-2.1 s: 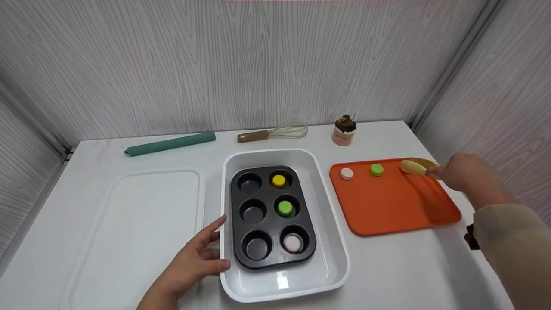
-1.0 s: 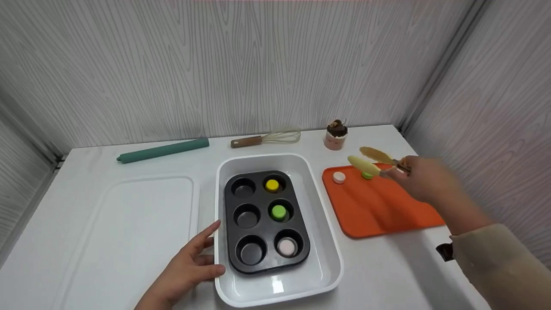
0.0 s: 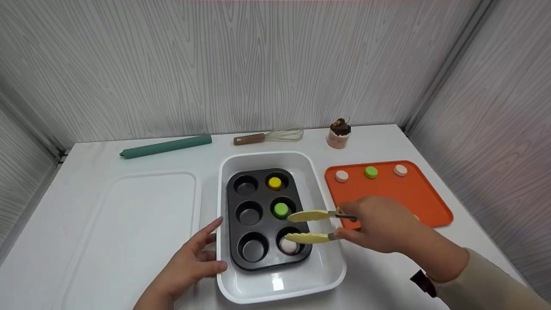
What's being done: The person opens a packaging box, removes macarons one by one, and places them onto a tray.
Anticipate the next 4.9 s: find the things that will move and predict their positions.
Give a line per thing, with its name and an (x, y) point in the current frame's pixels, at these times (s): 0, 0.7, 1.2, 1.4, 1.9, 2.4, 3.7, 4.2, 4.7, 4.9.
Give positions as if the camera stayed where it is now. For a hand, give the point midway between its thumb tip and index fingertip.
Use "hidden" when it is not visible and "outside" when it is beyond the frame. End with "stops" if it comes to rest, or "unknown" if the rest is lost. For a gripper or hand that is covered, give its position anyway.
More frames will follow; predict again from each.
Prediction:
yellow-tipped tongs: (331, 226) (323, 235) (319, 236) (320, 236) (320, 233) (317, 235) (394, 214) (393, 219) (393, 219) (393, 209)
pink macaron: (288, 245) (288, 245) (288, 243) (288, 242) (289, 242) (288, 241) (360, 213) (360, 218) stops
right hand: (333, 221) (326, 232) (324, 233) (324, 233) (323, 231) (321, 234) (399, 215) (400, 220) (393, 215) (395, 207)

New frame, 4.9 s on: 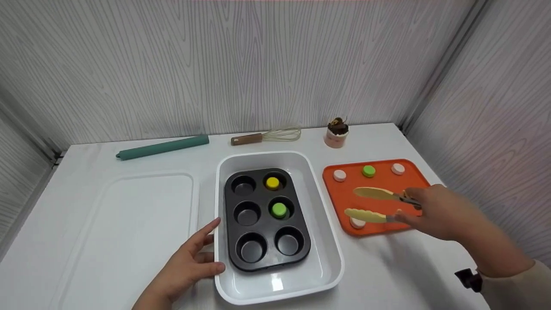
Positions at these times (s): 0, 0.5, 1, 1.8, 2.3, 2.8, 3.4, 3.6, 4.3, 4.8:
yellow-tipped tongs: (391, 208) (357, 193) (317, 199) (304, 203) (303, 204) (323, 194) (401, 194) (416, 205) (424, 218) (424, 220)
green macaron: (279, 209) (279, 209) (279, 209) (279, 208) (278, 208) (291, 197) (364, 189) (382, 198) (391, 212) (390, 214)
right hand: (393, 205) (361, 189) (321, 196) (308, 200) (306, 202) (327, 193) (404, 195) (420, 207) (427, 220) (426, 221)

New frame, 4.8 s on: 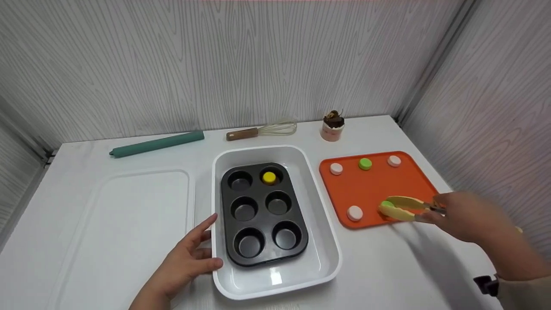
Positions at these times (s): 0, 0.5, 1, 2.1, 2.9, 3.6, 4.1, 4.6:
yellow-tipped tongs: (420, 211) (422, 198) (376, 177) (297, 167) (288, 173) (297, 168) (346, 160) (411, 169)
yellow macaron: (269, 177) (269, 177) (269, 177) (269, 177) (267, 176) (272, 170) (313, 158) (376, 162)
right hand: (422, 213) (423, 197) (376, 173) (300, 166) (292, 172) (300, 168) (348, 162) (414, 172)

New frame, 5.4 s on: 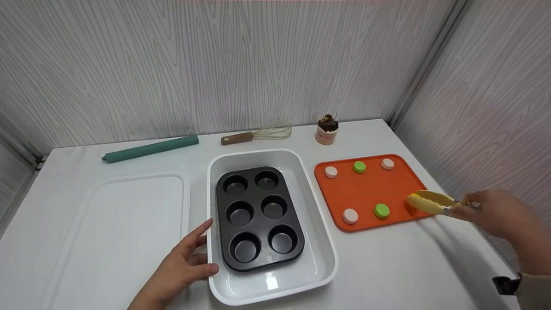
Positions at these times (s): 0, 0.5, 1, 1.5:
yellow-tipped tongs: (448, 206) (446, 209) (457, 208) (446, 220)
right hand: (451, 207) (451, 209) (461, 211) (450, 220)

